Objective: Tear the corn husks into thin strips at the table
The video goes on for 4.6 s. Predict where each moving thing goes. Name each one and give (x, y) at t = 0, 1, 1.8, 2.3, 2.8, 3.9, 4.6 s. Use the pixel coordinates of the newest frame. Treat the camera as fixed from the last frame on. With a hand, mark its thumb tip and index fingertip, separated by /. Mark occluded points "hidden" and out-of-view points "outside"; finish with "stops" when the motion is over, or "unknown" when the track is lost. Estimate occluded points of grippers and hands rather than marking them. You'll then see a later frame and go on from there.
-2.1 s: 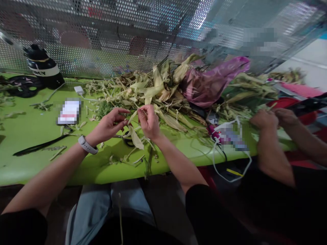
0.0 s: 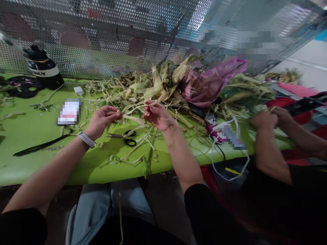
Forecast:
pale green corn husk piece: (131, 114) (126, 118) (125, 121) (127, 121) (129, 121) (129, 116) (132, 120)
left hand: (122, 114)/(117, 112) (126, 121)/(121, 118) (126, 124)/(123, 120) (124, 120)/(125, 119) (128, 123)/(127, 120) (124, 117)/(120, 117) (124, 121)/(122, 119)
right hand: (148, 107)/(145, 103) (127, 120)/(126, 118) (126, 122)/(127, 123) (130, 122)/(130, 116) (131, 122)/(129, 118) (136, 114)/(136, 117) (133, 109)/(130, 114)

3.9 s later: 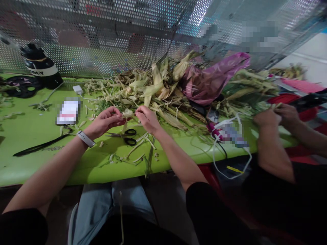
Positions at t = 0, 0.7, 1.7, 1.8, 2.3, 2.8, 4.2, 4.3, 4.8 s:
pale green corn husk piece: (128, 115) (131, 119) (132, 115) (133, 115) (133, 121) stops
left hand: (123, 116)/(120, 116) (123, 120)/(121, 118) (124, 117)/(122, 115) (125, 119)/(126, 115) (129, 125)/(129, 125) (128, 122)/(127, 120) (130, 125)/(130, 123) (130, 124)/(129, 125) (130, 124)/(129, 126)
right hand: (135, 112)/(136, 116) (132, 108)/(129, 113) (138, 105)/(134, 108) (139, 104)/(134, 108) (131, 110)/(128, 113) (134, 107)/(131, 112) stops

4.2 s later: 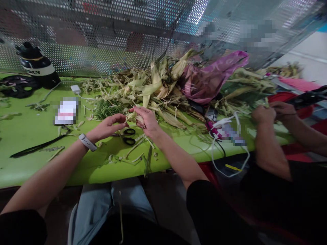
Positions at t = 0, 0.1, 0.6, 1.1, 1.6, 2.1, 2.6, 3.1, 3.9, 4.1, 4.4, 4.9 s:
pale green corn husk piece: (131, 118) (130, 118) (131, 120) (130, 115) (129, 113) (127, 114) (121, 117) (119, 112) (123, 114) (124, 115) (124, 116) (125, 113)
left hand: (128, 125)/(129, 123) (129, 124)/(127, 125) (129, 123)/(127, 126) (127, 120)/(131, 119) (128, 123)/(129, 126) (125, 120)/(123, 123) (123, 118)/(121, 118) (120, 114)/(115, 115) (125, 118)/(121, 116) (123, 118)/(122, 115) (126, 120)/(122, 116) (124, 117)/(119, 114)
right hand: (133, 107)/(130, 112) (132, 108)/(130, 113) (132, 108)/(130, 113) (130, 109)/(125, 113) (125, 116)/(122, 119) (125, 123)/(127, 119) (125, 127)/(125, 123) (128, 123)/(128, 125) (123, 120)/(124, 118) (124, 119)/(126, 121) (123, 119)/(127, 122) (128, 113)/(129, 115)

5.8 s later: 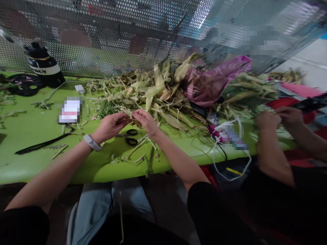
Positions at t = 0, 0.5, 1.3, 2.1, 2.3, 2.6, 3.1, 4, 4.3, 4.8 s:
pale green corn husk piece: (130, 114) (133, 111) (127, 118) (124, 117) (123, 123) (124, 121) (126, 114) (129, 124) (130, 123) (121, 120)
left hand: (130, 122)/(129, 122) (130, 119)/(130, 116) (129, 117)/(125, 124) (129, 114)/(127, 117) (128, 114)/(126, 117) (126, 113)/(123, 117) (136, 130)/(133, 133) (134, 127)/(131, 133) (136, 130)/(133, 136) (126, 113)/(129, 115)
right hand: (131, 113)/(132, 118) (131, 114)/(133, 114) (127, 118)/(130, 121) (120, 126)/(125, 131) (122, 128)/(125, 131) (129, 122)/(131, 127) (129, 117)/(128, 117) (130, 120)/(135, 124) (129, 117)/(130, 118) (124, 122)/(129, 130)

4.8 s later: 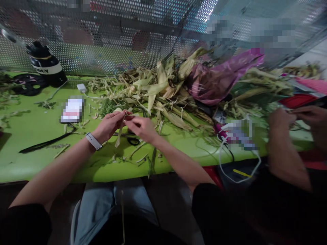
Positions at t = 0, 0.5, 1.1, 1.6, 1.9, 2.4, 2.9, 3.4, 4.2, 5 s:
pale green corn husk piece: (122, 120) (128, 122) (125, 117) (126, 114) (125, 113) (126, 115) (125, 118) (125, 115) (128, 111) (124, 112)
left hand: (127, 112)/(130, 114) (125, 110)/(127, 113) (133, 122)/(131, 122) (131, 119)/(128, 121) (128, 118)/(125, 119) (128, 116)/(125, 120) (125, 110)/(127, 110) (127, 116)/(127, 113) (131, 117)/(128, 116) (127, 115)/(122, 113)
right hand: (126, 122)/(131, 129) (125, 127)/(130, 130) (135, 119)/(129, 111) (128, 125)/(129, 127) (127, 127)/(129, 129) (127, 126)/(130, 129) (126, 121)/(130, 122) (128, 119)/(132, 120) (130, 114)/(135, 113) (127, 122)/(128, 116)

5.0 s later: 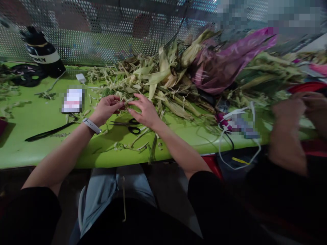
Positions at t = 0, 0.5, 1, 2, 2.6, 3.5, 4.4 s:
pale green corn husk piece: (124, 101) (124, 103) (125, 103) (130, 104) (131, 103) (123, 103) (123, 107)
left hand: (127, 104)/(121, 102) (124, 105)/(123, 103) (125, 108)/(125, 104) (131, 112)/(130, 109) (133, 111)/(132, 109) (124, 106)/(122, 103) (121, 108)/(121, 105)
right hand: (127, 111)/(128, 106) (128, 109)/(130, 110) (128, 111)/(131, 114) (131, 104)/(132, 107) (131, 101)/(135, 105) unknown

